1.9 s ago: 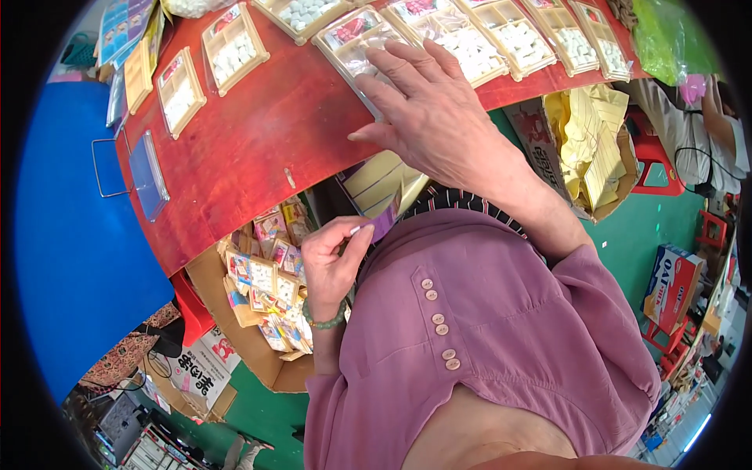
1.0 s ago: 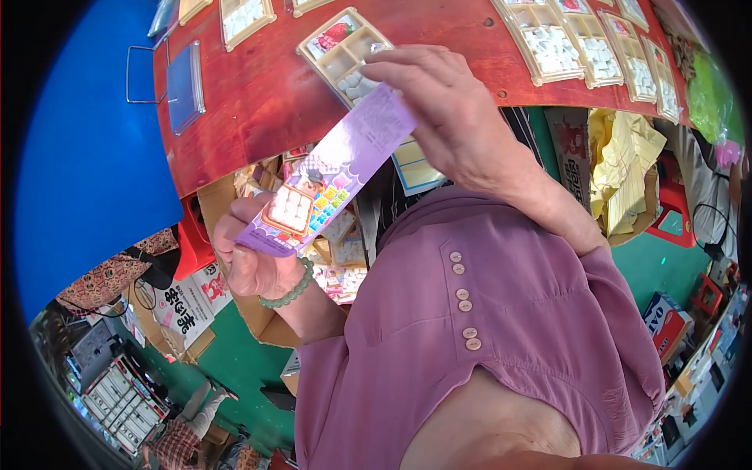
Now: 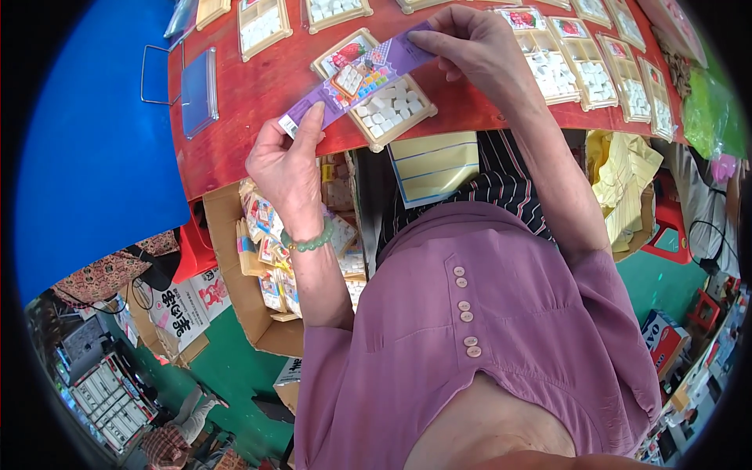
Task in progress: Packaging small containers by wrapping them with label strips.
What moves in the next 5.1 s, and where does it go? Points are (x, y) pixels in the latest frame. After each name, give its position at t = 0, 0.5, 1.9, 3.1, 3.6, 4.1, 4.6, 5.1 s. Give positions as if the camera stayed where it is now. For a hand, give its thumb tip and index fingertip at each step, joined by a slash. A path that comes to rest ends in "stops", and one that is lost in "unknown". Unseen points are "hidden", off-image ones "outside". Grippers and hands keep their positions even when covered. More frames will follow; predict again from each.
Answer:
beige candy tray with clear lid: (374, 89) (374, 89) (374, 89) (375, 82) (370, 107) (389, 136) (389, 146) (377, 185)
purple printed label strip: (358, 79) (360, 70) (368, 68) (366, 68) (365, 92) (391, 121) (389, 129) (370, 160)
left hand: (315, 107)/(308, 110) (327, 93)/(317, 100) (342, 86)/(324, 102) (353, 84)/(324, 101) (348, 110)/(326, 124) (376, 141)/(367, 153) (375, 141)/(356, 126) (365, 177)/(342, 157)
right hand: (419, 36)/(426, 40) (412, 30)/(418, 35) (417, 35)/(426, 31) (377, 111)/(371, 62) (381, 179)/(368, 92) (445, 138)/(393, 114) (426, 150)/(393, 125) (415, 184)/(387, 139)

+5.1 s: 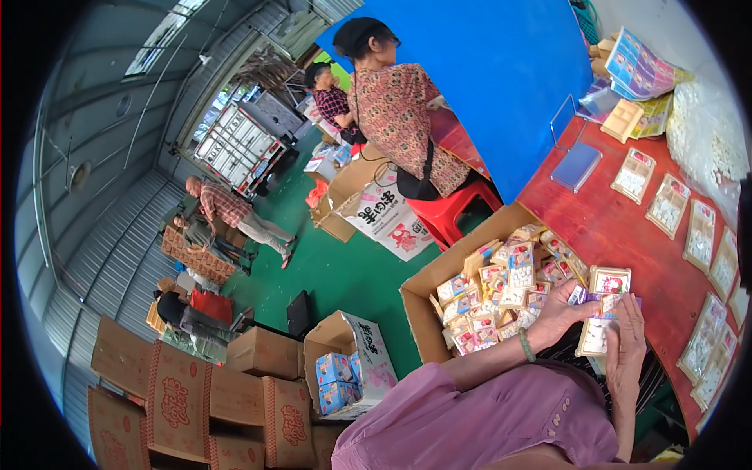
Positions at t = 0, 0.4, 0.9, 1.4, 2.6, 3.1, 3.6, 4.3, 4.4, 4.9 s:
beige candy tray with clear lid: (603, 311) (610, 309) (621, 335) (614, 347) (581, 404) (573, 410) (583, 414) (615, 396) (617, 385) (526, 278)
purple printed label strip: (606, 302) (608, 305) (613, 329) (605, 353) (583, 386) (580, 399) (586, 404) (556, 328) (550, 316) (529, 276)
left hand: (598, 305)/(599, 287) (603, 308)/(595, 302) (613, 338)/(609, 323) (593, 333)/(598, 325) (570, 380)/(594, 380) (568, 397)/(614, 372) (575, 402)/(615, 375) (593, 386)/(605, 377) (594, 380)/(600, 370) (515, 284)/(518, 279)
right hand: (606, 335)/(621, 303) (624, 316)/(632, 292) (630, 339)/(631, 323) (618, 367)/(626, 347) (583, 414)/(586, 400) (575, 414)/(578, 407) (582, 412)/(594, 397) (605, 387)/(615, 383) (603, 379)/(613, 373) (607, 376)/(614, 361)

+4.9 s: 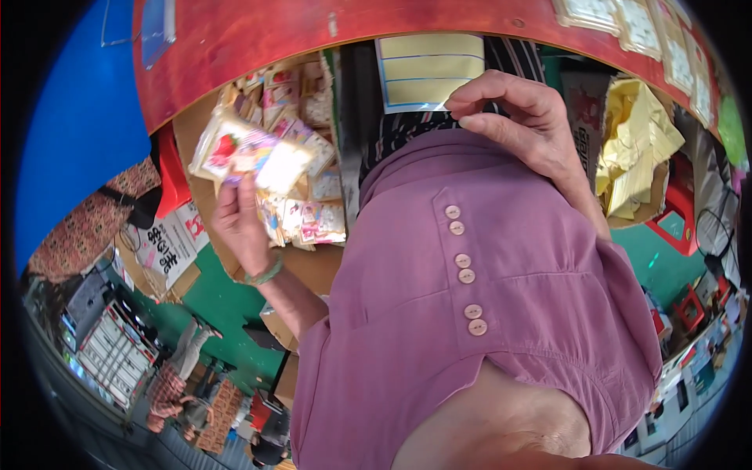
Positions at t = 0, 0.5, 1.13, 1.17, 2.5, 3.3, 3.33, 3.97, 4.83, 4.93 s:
beige candy tray with clear lid: (251, 153) (264, 137) hidden hidden hidden hidden hidden hidden hidden hidden
purple printed label strip: hidden hidden hidden hidden (451, 57) (463, 62) (464, 63) (477, 62) (471, 63) (470, 63)
yellow label backing sheet: (430, 72) (435, 72) (425, 70) (423, 70) (450, 79) (444, 67) (445, 67) (456, 65) (449, 66) (448, 66)
left hand: (248, 178)/(247, 167) (299, 128)/(256, 121) (377, 58)/(360, 46) (378, 53)/(365, 45) (427, 84)/(432, 83) (442, 99)/(445, 100) (443, 99)/(447, 100) (457, 98)/(459, 100) (451, 95)/(452, 101) (450, 96)/(451, 101)
right hand: (470, 129)/(455, 102) (482, 112)/(478, 99) (433, 112)/(423, 89) (434, 111)/(425, 91) (451, 87)/(445, 72) (458, 103)/(454, 91) (459, 102)/(454, 91) (473, 101)/(470, 91) (466, 100)/(466, 92) (465, 99)/(465, 92)

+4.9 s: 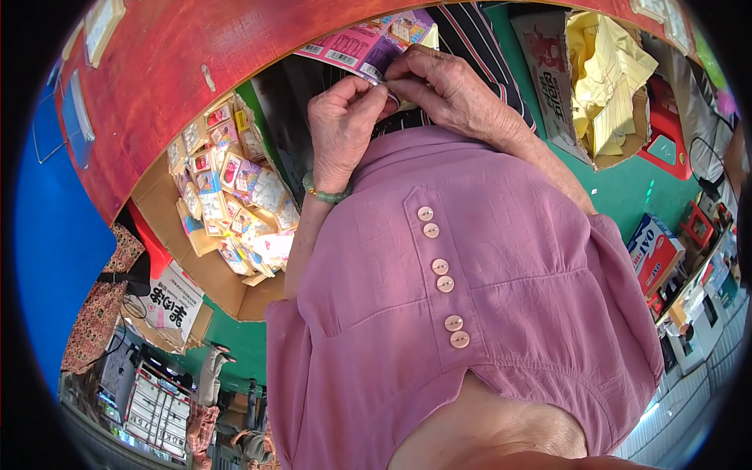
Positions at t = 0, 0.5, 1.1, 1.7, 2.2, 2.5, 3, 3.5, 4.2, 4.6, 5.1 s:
purple printed label strip: (394, 43) (395, 42) (398, 35) (522, 18) (481, 57) (381, 88) (384, 119) (400, 118) (400, 22) outside (329, 25)
yellow label backing sheet: (370, 55) (373, 53) (375, 64) (367, 72) (376, 74) stops
left hand: (381, 88)/(385, 92) (383, 85)/(389, 89) (372, 87)/(374, 94) (316, 89)/(323, 90) (394, 112)/(400, 113) (392, 98)/(405, 110) (366, 161)/(375, 152) (349, 179)/(356, 177) (328, 95)/(326, 86) (312, 47)/(320, 40) (268, 89)/(270, 83)
right hand: (399, 87)/(397, 78) (400, 87)/(392, 75) (410, 59)/(408, 57) (597, 34)/(585, 25) (505, 72)/(501, 74) (416, 117)/(418, 105) (450, 76)/(441, 62) (467, 57)/(459, 57) (536, 4)/outside outside outside

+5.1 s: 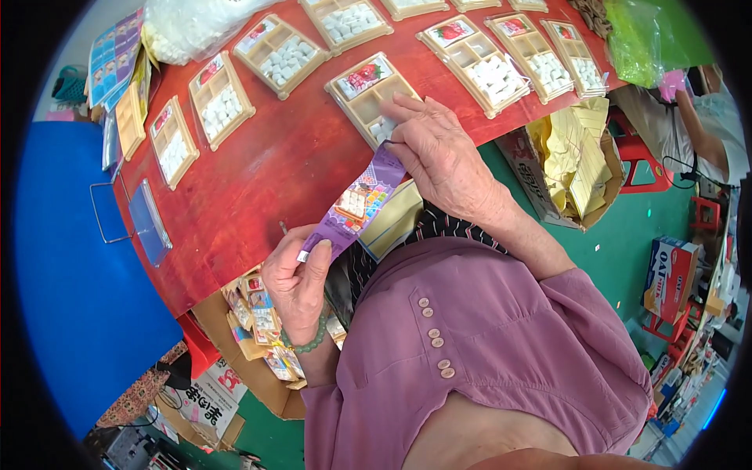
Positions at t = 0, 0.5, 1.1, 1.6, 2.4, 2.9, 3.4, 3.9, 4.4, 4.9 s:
beige candy tray with clear lid: (376, 101) (352, 121) (353, 123) (350, 127) (357, 143) stops
purple printed label strip: (356, 202) (332, 217) (331, 219) (324, 224) (329, 203) (321, 168) (321, 147) (343, 154) (341, 152) (350, 140)
left hand: (327, 242)/(326, 237) (297, 258)/(301, 249) (295, 252)/(295, 239) (292, 260)/(291, 244) (288, 248)/(286, 216) (262, 201)/(266, 172) (265, 172)/(268, 157) (298, 174)/(298, 158) (290, 183)/(294, 165) (314, 177)/(317, 163)
right hand: (397, 149)/(401, 138) (382, 156)/(385, 145) (377, 160)/(384, 152) (372, 165)/(372, 154) (381, 134)/(375, 132) (378, 111)/(366, 113) (378, 97)/(379, 110) (392, 106)/(390, 120) (408, 90)/(403, 105) (388, 116)/(384, 92)

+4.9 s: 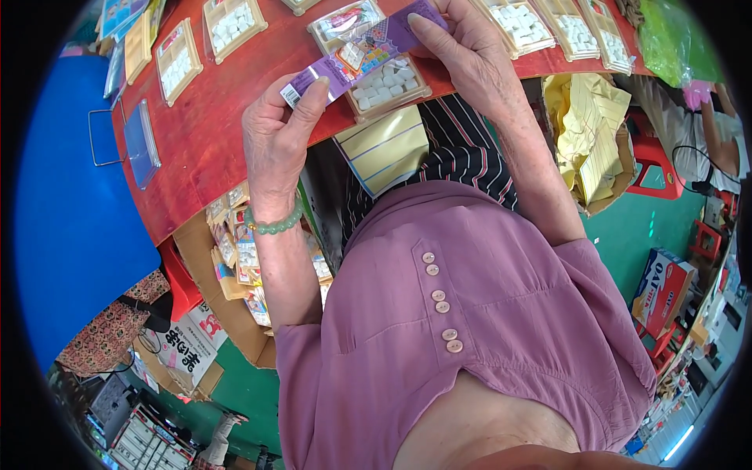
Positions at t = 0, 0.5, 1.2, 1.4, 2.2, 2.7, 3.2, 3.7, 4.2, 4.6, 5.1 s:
beige candy tray with clear lid: (369, 56) (369, 56) (369, 56) (369, 56) (369, 56) (369, 56) (369, 56) (369, 56) (369, 56) (362, 60) (360, 99)
purple printed label strip: (362, 52) (353, 52) (362, 36) (361, 38) (361, 38) (364, 40) (365, 40) (364, 37) (366, 38) (359, 44) (354, 88)
left hand: (318, 82)/(323, 73) (310, 86)/(318, 78) (322, 48)/(317, 54) (322, 53)/(317, 61) (327, 55)/(321, 62) (334, 56)/(323, 65) (336, 58)/(320, 67) (338, 57)/(324, 64) (340, 57)/(328, 59) (342, 54)/(328, 65) (334, 101)/(320, 118)
right hand: (405, 29)/(404, 14) (418, 12)/(417, 20) (420, 11)/(441, 21) (419, 13)/(443, 23) (418, 15)/(445, 22) (408, 19)/(426, 20) (407, 39)/(425, 16) (412, 24)/(434, 13) (435, 24)/outside (354, 99)/(375, 24) (405, 124)/(360, 69)

